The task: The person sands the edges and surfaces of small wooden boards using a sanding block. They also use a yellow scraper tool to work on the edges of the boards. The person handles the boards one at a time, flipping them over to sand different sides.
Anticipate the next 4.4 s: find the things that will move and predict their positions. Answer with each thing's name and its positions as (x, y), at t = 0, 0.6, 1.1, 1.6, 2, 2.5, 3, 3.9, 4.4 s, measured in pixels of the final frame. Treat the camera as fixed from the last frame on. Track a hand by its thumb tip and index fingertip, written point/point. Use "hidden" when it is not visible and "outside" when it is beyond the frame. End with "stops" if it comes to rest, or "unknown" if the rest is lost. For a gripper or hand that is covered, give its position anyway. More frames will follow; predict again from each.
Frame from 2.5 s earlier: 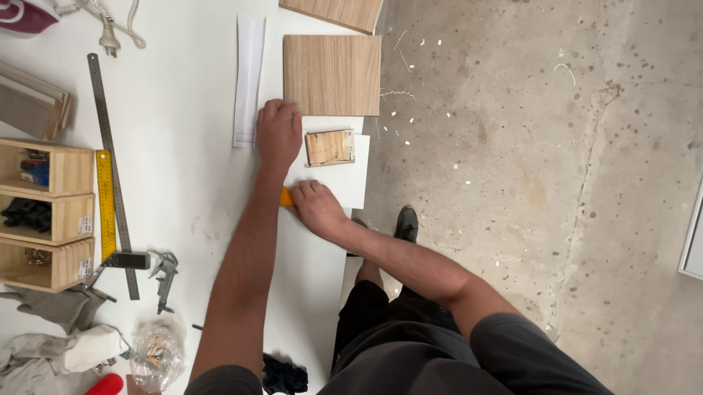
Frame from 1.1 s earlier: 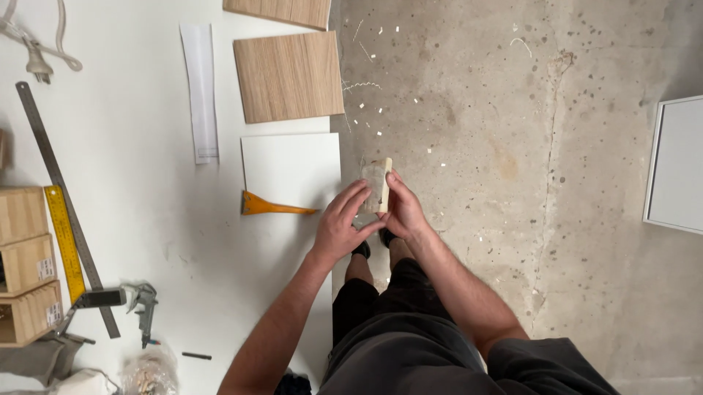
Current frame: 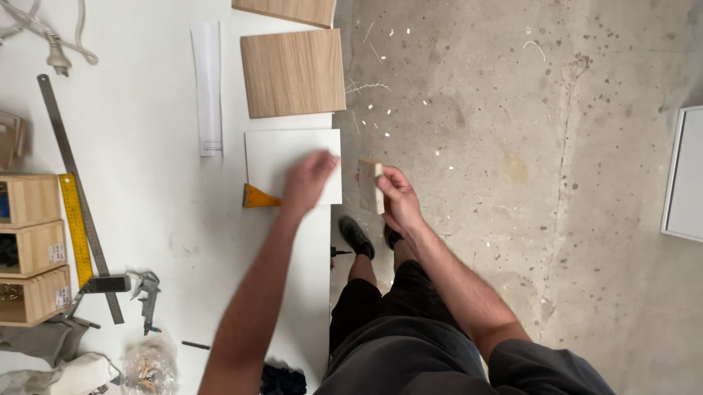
white board: (288, 166) (297, 166) (295, 169) (296, 166) (295, 166) (294, 166) (301, 174) stops
wooden sanding block: (372, 187) (348, 190) (345, 141) (345, 176) (345, 198) (342, 127) (308, 57) (321, 66) (321, 66)
yellow scraper: (263, 199) (263, 199) (263, 199) (263, 199) (263, 199) (263, 199) (263, 199) (339, 232) (339, 227)
left hand: (336, 160)/(332, 156) (316, 123)/(303, 133) (312, 125)/(302, 136) (311, 120)/(302, 132) (311, 121)/(302, 133) (310, 122)/(302, 133) (316, 130)/(307, 139) (316, 131)/(306, 144) (315, 132)/(305, 145)
right hand: (381, 176)/(379, 169) (342, 203)/(348, 188) (333, 155)/(337, 140) (355, 184)/(355, 164) (341, 214)/(343, 198) (335, 145)/(339, 130) (302, 77)/(297, 60) (335, 244)/(331, 249) (336, 232)/(325, 239)

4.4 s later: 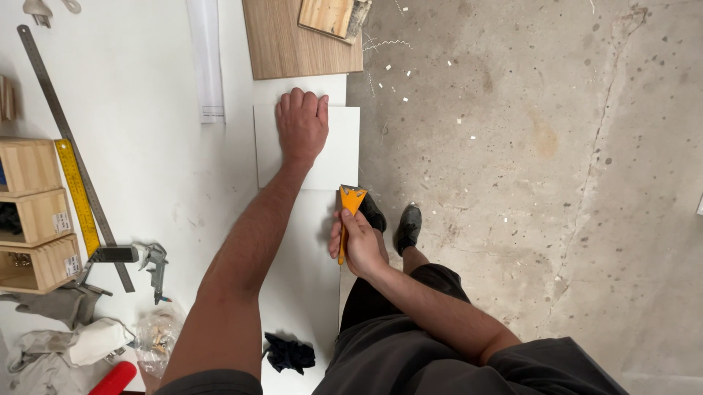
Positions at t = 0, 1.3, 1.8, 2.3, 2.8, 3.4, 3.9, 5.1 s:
white board: (308, 148) (304, 148) (310, 146) (294, 134) (306, 156) stops
wooden sanding block: (332, 15) (332, 15) (332, 15) (332, 15) (332, 15) (332, 15) (368, 135) (359, 123)
yellow scraper: (350, 206) (430, 190) (417, 167) (404, 169) (377, 173) (252, 24) (244, 29) (244, 29)
left hand: (326, 97)/(314, 112) (426, 133)/(428, 125) (346, 183)/(350, 158) (345, 115)/(342, 98) (344, 122)/(336, 111) (316, 119)/(313, 122) (315, 118)/(310, 121) (309, 117)/(307, 126)
right hand: (348, 210)/(335, 217) (415, 197)/(416, 204) (397, 169)/(398, 174) (382, 163)/(382, 156) (353, 180)/(359, 174) (271, 46)/(276, 40) (364, 149)/(369, 133) (351, 139)/(352, 123)

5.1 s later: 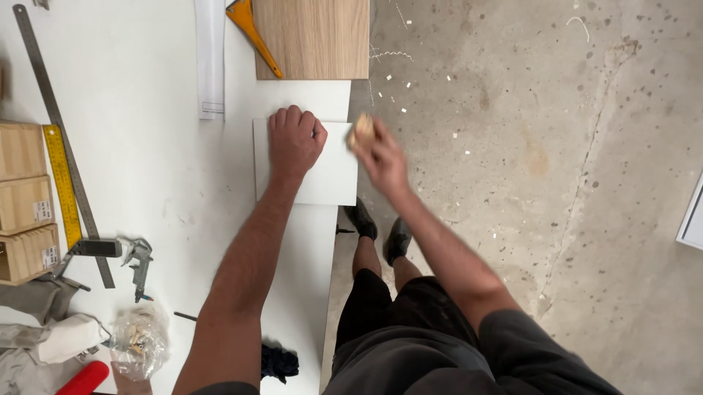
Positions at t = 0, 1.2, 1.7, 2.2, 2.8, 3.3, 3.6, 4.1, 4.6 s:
wooden sanding block: (361, 132) (324, 12) (347, 22) stops
yellow scraper: (249, 29) (249, 29) (249, 18) (378, 189) (356, 230) (356, 229) (364, 211) (367, 152) (410, 183)
left hand: (310, 122)/(308, 131) (308, 122)/(308, 130) (311, 123)/(309, 129) (310, 123)/(307, 132) (311, 121)/(308, 131) (311, 122)/(308, 129) (312, 122)/(309, 130) (312, 124)/(311, 131) (356, 136)/(356, 129)
right hand: (352, 146)/(353, 130) (325, 18)/(342, 29) (285, 50)/(288, 46) (362, 178)/(368, 166) (352, 215)/(348, 215) (352, 215)/(348, 217) (361, 196)/(365, 202) (363, 134)/(367, 139) (409, 182)/(408, 173)

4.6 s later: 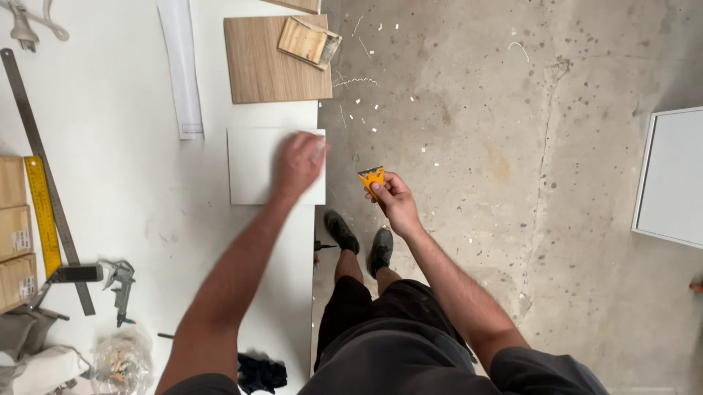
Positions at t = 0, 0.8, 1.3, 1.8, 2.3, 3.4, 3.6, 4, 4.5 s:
wooden sanding block: (309, 43) (309, 43) (291, 41) (356, 209) (374, 242) (327, 161) (326, 169) (325, 171) (328, 129)
yellow scraper: (375, 183) (337, 205) (194, 287) (163, 308) (174, 313) stops
left hand: (322, 145)/(322, 139) (343, 226)/(337, 210) (208, 298)/(191, 302) (207, 279)/(170, 285) (368, 254)/(373, 227) (303, 140)/(286, 126) stops
right hand: (374, 184)/(373, 176) (336, 206)/(339, 204) (293, 62)/(307, 37) (381, 194)/(349, 169) (388, 220)/(369, 181) (323, 172)/(321, 161) (324, 178)/(322, 167) (320, 185)/(320, 174) (326, 144)/(325, 132)

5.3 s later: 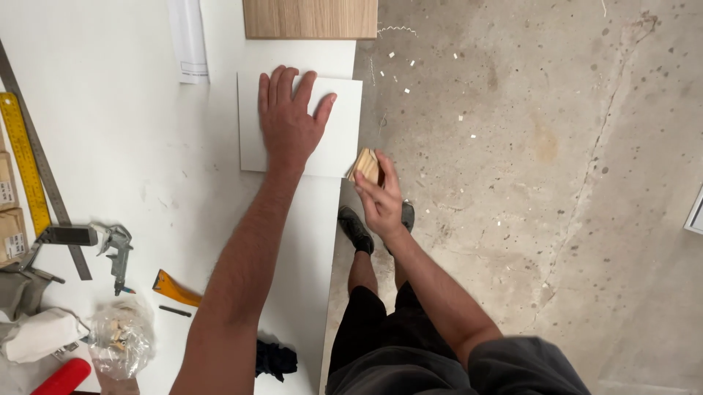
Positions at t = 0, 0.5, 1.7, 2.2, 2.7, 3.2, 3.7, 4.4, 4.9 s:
wooden sanding block: (365, 167) (364, 84) (352, 151) (363, 84) (362, 161) (368, 71) (361, 94) (415, 230) (393, 215)
left hand: (332, 90)/(312, 76) (331, 91)/(312, 74) (323, 86)/(316, 71) (321, 88)/(314, 73) (320, 86)/(314, 71) (320, 86)/(312, 72) (320, 88)/(313, 73) (352, 166)/(359, 145) (367, 101)/(338, 81)
right hand: (359, 176)/(355, 168) (357, 98)/(371, 64) (352, 152)/(341, 144) (355, 107)/(353, 92) (352, 182)/(348, 171) (361, 93)/(363, 73) (347, 112)/(345, 107) (407, 247)/(410, 233) (388, 232)/(389, 216)

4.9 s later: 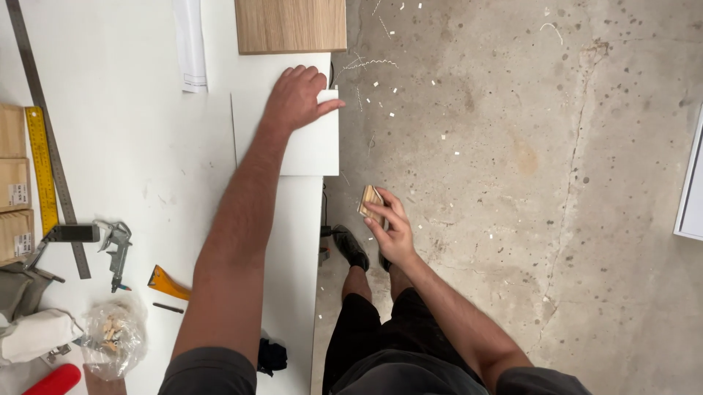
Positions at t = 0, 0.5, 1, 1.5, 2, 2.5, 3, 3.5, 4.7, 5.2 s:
white board: (287, 133) (286, 138) (286, 136) (286, 136) (287, 134) (287, 134) (286, 134) (286, 134) (284, 148) (283, 186)
wooden sanding block: (371, 202) (344, 153) (344, 104) (344, 169) (345, 147) (345, 114) (343, 156) (338, 131) (365, 211) (385, 195)
wood-grain board: (291, 23) (291, 23) (291, 23) (291, 23) (291, 23) (291, 23) (291, 23) (291, 23) (291, 23) (291, 5)
left hand: (344, 105)/(318, 90) (317, 98)/(297, 102) (318, 98)/(296, 104) (318, 95)/(296, 104) (319, 95)/(296, 102) (318, 94)/(297, 102) (319, 93)/(298, 101) (319, 94)/(297, 101) (318, 110)/(297, 113) (320, 7)/outside
right hand: (367, 219)/(367, 203) (338, 170)/(337, 160) (338, 122)/(338, 107) (340, 187)/(339, 175) (340, 163)/(338, 153) (342, 130)/(338, 119) (338, 105)/(332, 96) (320, 137)/(327, 123) (360, 228)/(355, 215) (380, 212)/(380, 198)

